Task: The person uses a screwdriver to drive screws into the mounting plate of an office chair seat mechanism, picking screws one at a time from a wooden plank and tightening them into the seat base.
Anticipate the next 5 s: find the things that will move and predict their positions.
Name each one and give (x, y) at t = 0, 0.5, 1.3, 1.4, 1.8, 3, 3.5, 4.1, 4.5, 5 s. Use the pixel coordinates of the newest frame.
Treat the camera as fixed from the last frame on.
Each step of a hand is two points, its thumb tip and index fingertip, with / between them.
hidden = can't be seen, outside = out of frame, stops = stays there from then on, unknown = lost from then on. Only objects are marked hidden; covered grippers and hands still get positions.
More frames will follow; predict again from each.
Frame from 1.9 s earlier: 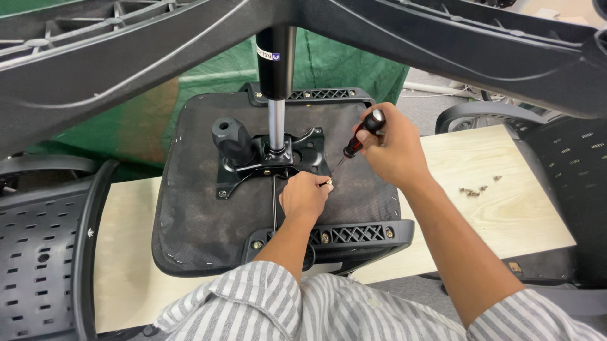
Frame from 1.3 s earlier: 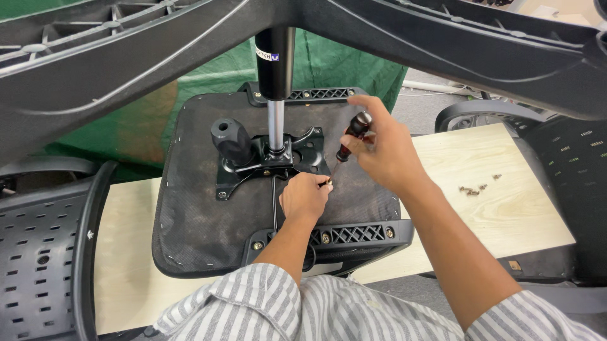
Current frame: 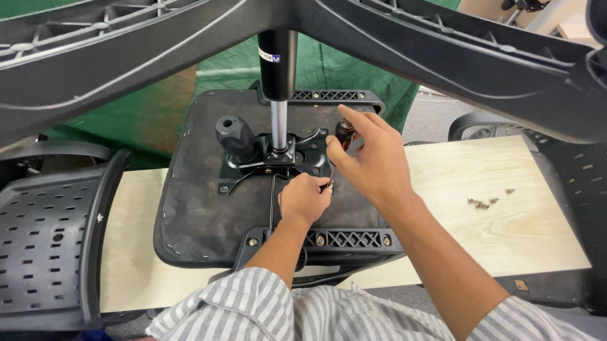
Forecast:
right hand: (334, 141)/(342, 109) (325, 147)/(332, 121) (332, 153)/(336, 123) (333, 154)/(335, 124) (338, 157)/(331, 122) (341, 151)/(344, 129) (324, 143)/(365, 137) (339, 153)/(350, 137) (329, 146)/(361, 146) (345, 150)/(339, 136)

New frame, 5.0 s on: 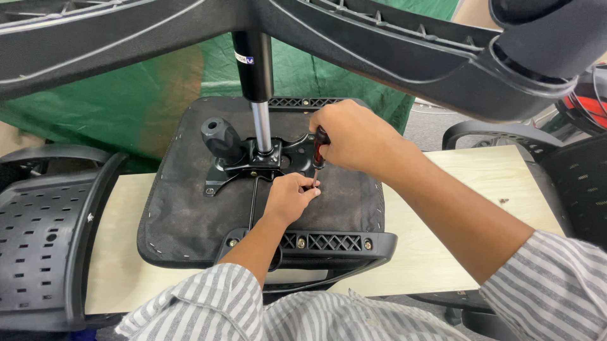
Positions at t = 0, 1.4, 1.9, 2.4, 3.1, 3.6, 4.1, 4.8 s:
right hand: (327, 150)/(321, 137) (312, 156)/(316, 142) (306, 153)/(313, 130) (299, 156)/(298, 127) (307, 159)/(307, 115) (315, 159)/(308, 111) (313, 162)/(318, 113) (313, 151)/(316, 123)

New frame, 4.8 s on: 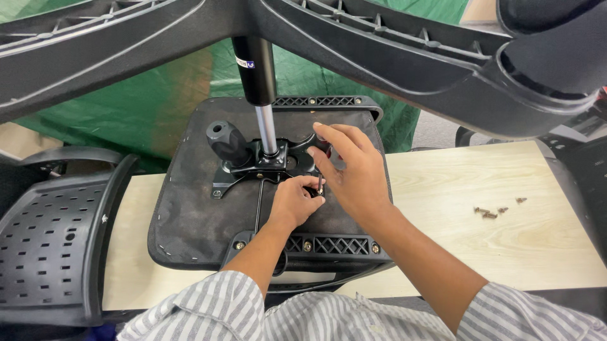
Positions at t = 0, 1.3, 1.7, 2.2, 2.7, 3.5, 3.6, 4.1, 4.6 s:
right hand: (314, 155)/(317, 126) (318, 156)/(323, 126) (326, 163)/(325, 117) (319, 159)/(324, 123) (326, 152)/(328, 121) (328, 146)/(328, 117) (328, 147)/(328, 113) (314, 144)/(333, 135) (331, 145)/(331, 109)

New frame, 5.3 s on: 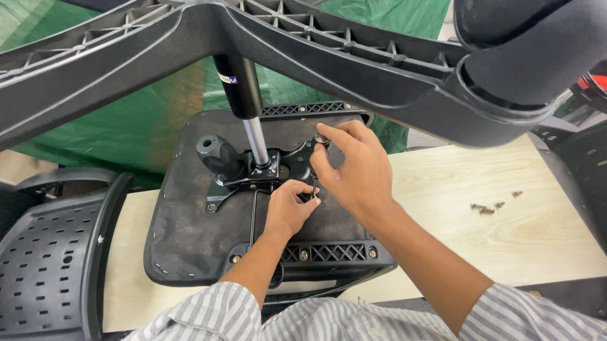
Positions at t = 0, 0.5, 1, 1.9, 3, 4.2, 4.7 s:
left hand: (318, 202)/(315, 192) (319, 201)/(314, 193) (315, 200)/(313, 193) (317, 203)/(315, 188) (319, 195)/(315, 187) (315, 202)/(313, 179) (319, 198)/(314, 182)
right hand: (318, 146)/(320, 128) (307, 153)/(333, 146) (311, 164)/(306, 128) (310, 154)/(311, 124) (308, 147)/(317, 130) (298, 151)/(329, 136) (305, 146)/(339, 156)

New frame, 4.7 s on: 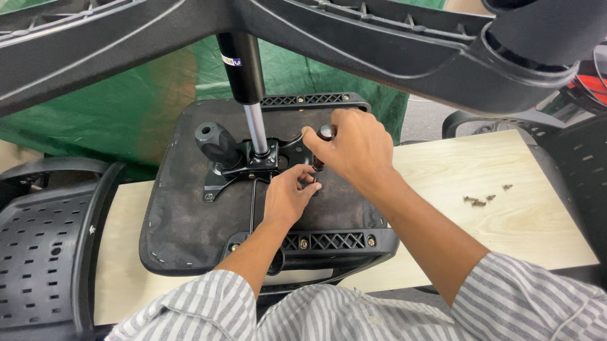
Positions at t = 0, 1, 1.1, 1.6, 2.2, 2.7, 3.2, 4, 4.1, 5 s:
right hand: (307, 134)/(341, 145) (305, 140)/(328, 125) (302, 140)/(320, 120) (320, 141)/(310, 117) (298, 135)/(330, 128) (306, 126)/(327, 126) (312, 143)/(312, 119) (308, 137)/(339, 148) (311, 134)/(340, 144) (313, 140)/(310, 115)

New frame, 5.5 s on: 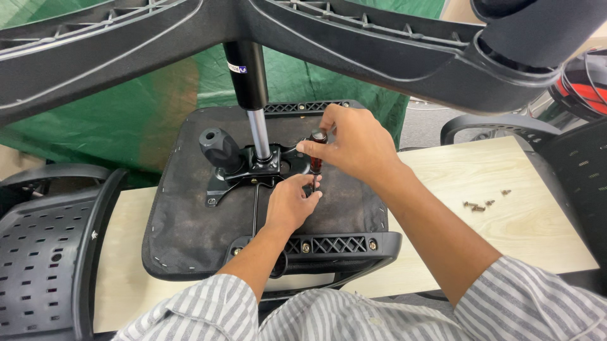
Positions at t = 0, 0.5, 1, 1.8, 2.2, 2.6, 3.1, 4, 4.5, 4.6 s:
right hand: (300, 149)/(328, 132) (300, 148)/(314, 126) (312, 145)/(323, 130) (310, 145)/(317, 112) (302, 141)/(325, 118) (310, 145)/(314, 131) (313, 144)/(318, 125) (316, 152)/(310, 134) (309, 147)/(328, 133) (301, 146)/(325, 130)

